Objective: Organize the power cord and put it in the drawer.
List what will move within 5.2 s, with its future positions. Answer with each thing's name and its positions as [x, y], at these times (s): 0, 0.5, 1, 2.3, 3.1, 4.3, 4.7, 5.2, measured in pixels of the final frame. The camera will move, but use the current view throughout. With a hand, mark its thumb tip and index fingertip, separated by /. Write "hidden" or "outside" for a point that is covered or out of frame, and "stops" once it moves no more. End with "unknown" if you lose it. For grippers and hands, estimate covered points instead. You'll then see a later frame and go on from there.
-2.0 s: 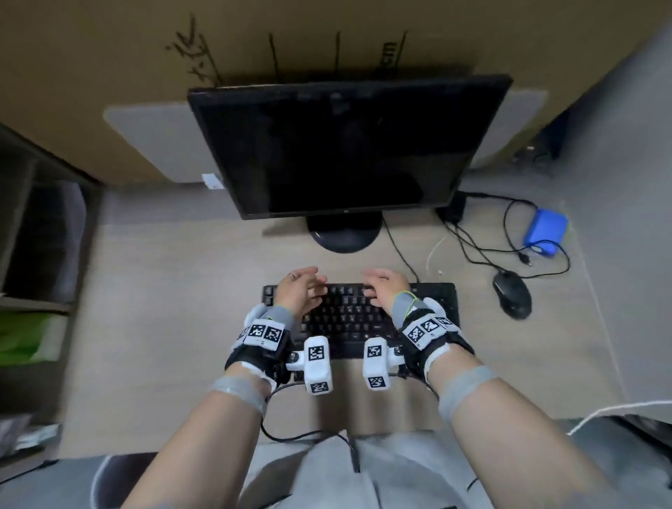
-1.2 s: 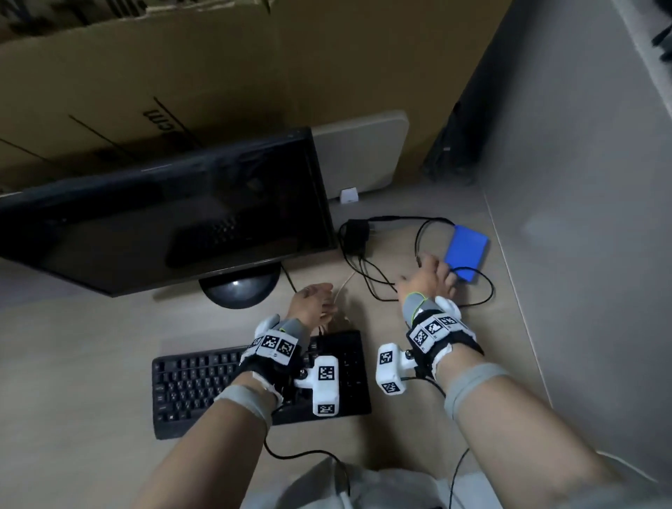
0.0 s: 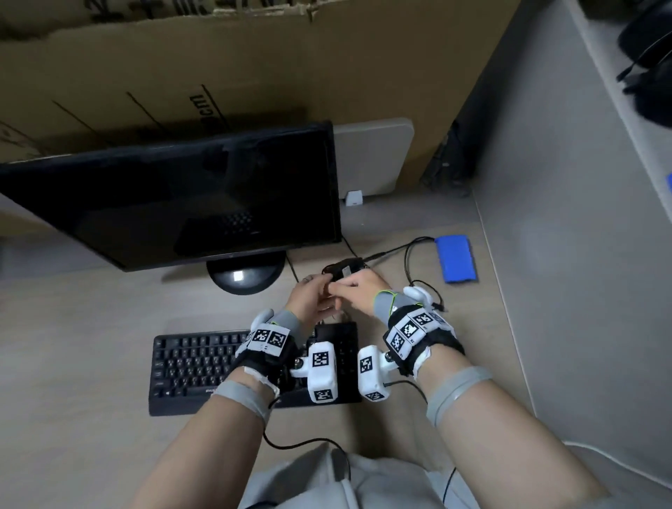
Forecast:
black power adapter with cord: [343, 270] [249, 298] [183, 263] [145, 326] [153, 286] [132, 295] [161, 276] [135, 277]
left hand: [330, 276]/[333, 280] [242, 319]/[231, 303] [134, 299]/[133, 281] [106, 331]/[119, 327] [101, 317]/[129, 337] [23, 277]/[116, 284] [50, 296]/[121, 329] [4, 267]/[101, 277]
right hand: [328, 285]/[337, 307] [245, 323]/[248, 340] [213, 333]/[211, 301] [137, 402]/[136, 408] [103, 319]/[104, 332] [58, 387]/[78, 393] [162, 291]/[152, 323] [105, 344]/[103, 368]

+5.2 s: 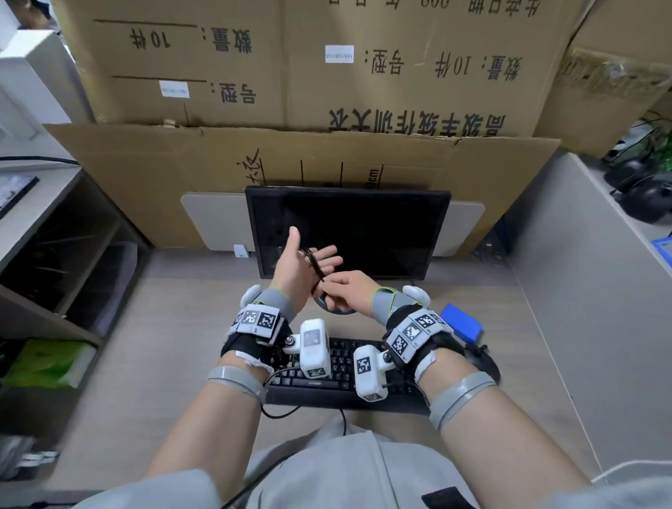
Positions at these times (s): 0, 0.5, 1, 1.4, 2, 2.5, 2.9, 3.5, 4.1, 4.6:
black power adapter with cord: [314, 264] [339, 264] [267, 226] [287, 223] [266, 233] [258, 234] [267, 234] [263, 228] [299, 250] [307, 265]
blue battery pack: [462, 323] [412, 322] [359, 321] [324, 320] [349, 336] [333, 339] [354, 372] stops
left hand: [295, 228]/[327, 248] [328, 254]/[339, 288] [315, 219]/[317, 226] [277, 204]/[301, 215] [274, 235]/[294, 238] [266, 235]/[285, 237] [277, 237]/[295, 240] [272, 227]/[291, 231] [295, 238]/[313, 260] [305, 242]/[315, 278]
right hand: [324, 287]/[323, 300] [353, 261]/[356, 281] [333, 261]/[324, 272] [313, 278]/[316, 301] [330, 286]/[331, 305] [330, 286]/[328, 299] [328, 287]/[335, 306] [323, 279]/[320, 282] [321, 266]/[330, 285] [318, 262]/[313, 259]

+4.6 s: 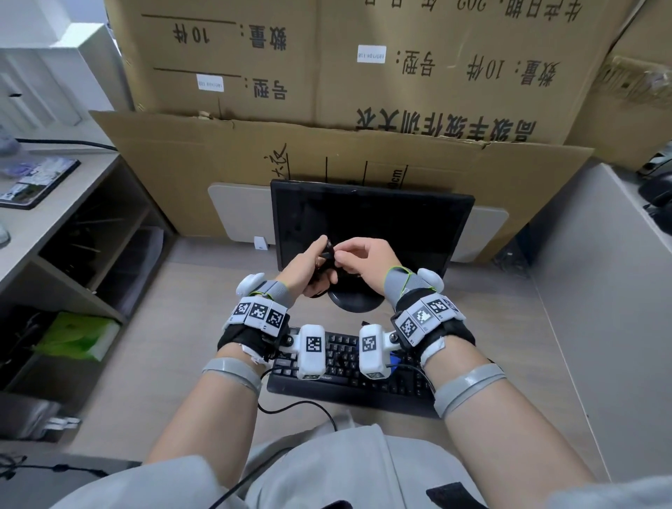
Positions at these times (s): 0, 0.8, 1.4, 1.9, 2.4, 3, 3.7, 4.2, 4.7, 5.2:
black power adapter with cord: [327, 258] [327, 286] [351, 279] [330, 285] [300, 288] [344, 298] [376, 308] [343, 291] [381, 310] [404, 308]
left hand: [326, 235]/[333, 272] [328, 265]/[323, 282] [334, 256]/[339, 254] [306, 252]/[311, 259] [278, 243]/[282, 254] [326, 263]/[330, 270] [358, 261]/[357, 282] [340, 257]/[342, 272] [393, 295]/[380, 298] [417, 285]/[411, 300]
right hand: [338, 256]/[333, 252] [327, 282]/[333, 277] [350, 249]/[362, 263] [324, 256]/[332, 268] [293, 255]/[294, 263] [342, 263]/[342, 270] [362, 281]/[364, 283] [344, 252]/[345, 257] [383, 277]/[391, 285] [415, 275]/[414, 278]

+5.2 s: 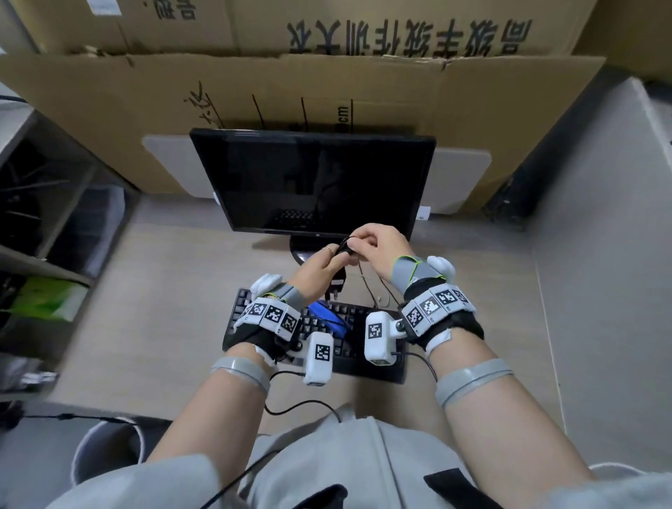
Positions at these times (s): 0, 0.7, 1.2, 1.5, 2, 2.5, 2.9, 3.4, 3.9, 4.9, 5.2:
black power adapter with cord: [336, 279] [327, 273] [315, 274] [317, 276] [318, 296] [331, 301] [337, 302] [322, 312] stops
white cable tie: hidden hidden [367, 289] [376, 284] [383, 256] [370, 224] [345, 259] [325, 264] [340, 265] [346, 275] [346, 274]
left hand: [350, 253]/[348, 269] [334, 241]/[337, 254] [319, 242]/[327, 250] [324, 245]/[325, 249] [328, 258]/[329, 267] [339, 262]/[340, 245] [345, 258]/[355, 265] [329, 263]/[337, 277] [333, 265]/[344, 256] [332, 265]/[348, 261] [332, 264]/[347, 261]
right hand: [350, 242]/[350, 244] [384, 297]/[388, 297] [382, 289]/[385, 295] [396, 280]/[389, 278] [406, 268]/[404, 265] [396, 245]/[392, 249] [363, 279]/[362, 280] [347, 270]/[344, 275] [348, 240]/[342, 246] [352, 248]/[343, 260] [351, 248]/[344, 260]

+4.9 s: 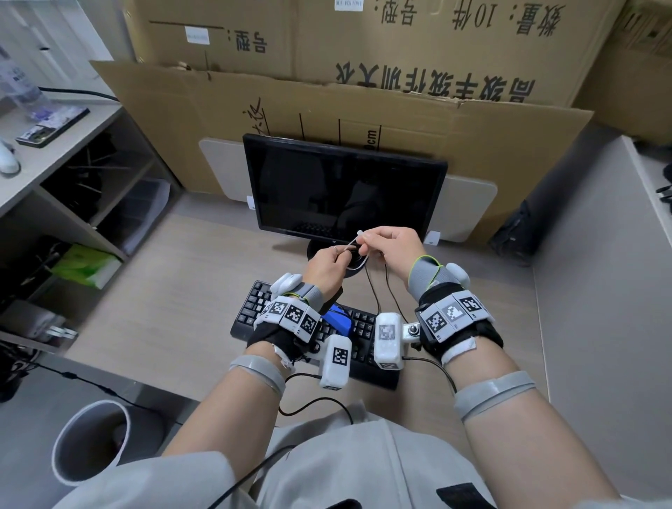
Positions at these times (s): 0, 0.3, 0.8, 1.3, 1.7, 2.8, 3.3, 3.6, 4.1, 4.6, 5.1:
black power adapter with cord: [333, 296] [333, 295] [332, 295] [336, 294] [330, 299] [328, 285] [275, 269] [264, 276] [210, 290] [98, 309] [52, 351]
blue battery pack: [338, 319] [338, 319] [338, 319] [338, 319] [338, 319] [338, 319] [338, 319] [330, 312] [272, 300] [130, 286] [56, 288]
white cable tie: [357, 260] [357, 260] [356, 261] [356, 254] [343, 241] [320, 248] [273, 244] [244, 259] [186, 277] [79, 286] [70, 346]
left hand: [345, 252]/[360, 252] [346, 251]/[359, 252] [347, 250]/[361, 257] [356, 248]/[356, 268] [338, 250]/[339, 263] [303, 236]/[314, 248] [277, 262]/[281, 265] [261, 272]/[255, 274] [204, 286]/[202, 288] [89, 291]/[97, 298] [37, 332]/[54, 343]
right hand: [366, 234]/[357, 242] [365, 235]/[357, 243] [360, 240]/[350, 248] [347, 239]/[348, 239] [344, 232]/[348, 235] [335, 250]/[340, 241] [269, 276]/[278, 263] [306, 314]/[330, 299] [269, 298]/[278, 295] [134, 286]/[151, 281] [75, 290]/[81, 280]

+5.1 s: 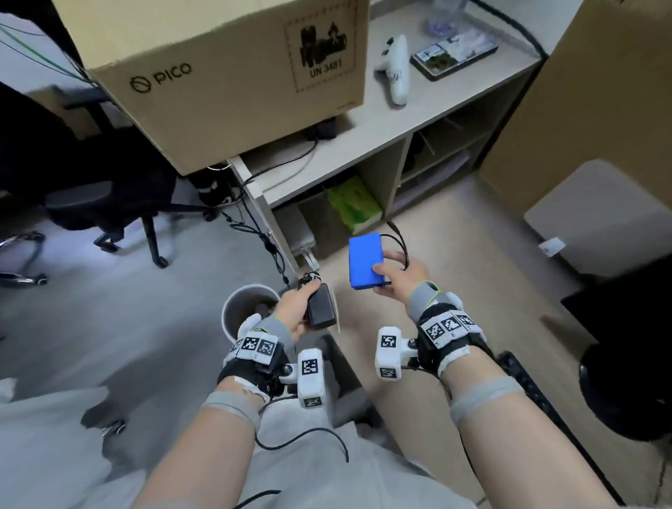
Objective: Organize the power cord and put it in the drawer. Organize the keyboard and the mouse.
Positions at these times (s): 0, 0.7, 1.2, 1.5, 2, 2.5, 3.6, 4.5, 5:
black power adapter with cord: [320, 304] [298, 277] [298, 275] [329, 268] [399, 270] [454, 232] hidden hidden hidden
blue battery pack: [366, 260] [296, 240] [295, 230] [295, 230] [295, 230] [295, 230] [295, 230] [295, 230] hidden
white cable tie: [335, 310] hidden hidden hidden [423, 293] [458, 265] hidden hidden hidden
black keyboard: [551, 420] [551, 420] [551, 420] [551, 420] [551, 420] [551, 420] [551, 420] [551, 420] [546, 468]
left hand: [322, 281]/[321, 292] [304, 246]/[302, 264] [303, 244]/[300, 264] [338, 257]/[333, 260] [405, 262]/[384, 254] [422, 223]/[420, 227] [465, 199]/[464, 203] [586, 408]/[563, 387] [529, 408]/[495, 363]
right hand: [376, 269]/[379, 255] [307, 223]/[320, 223] [328, 232]/[339, 230] [344, 237]/[336, 234] [423, 274]/[417, 273] [454, 239]/[450, 249] [498, 183]/[494, 177] [653, 501]/[650, 493] outside

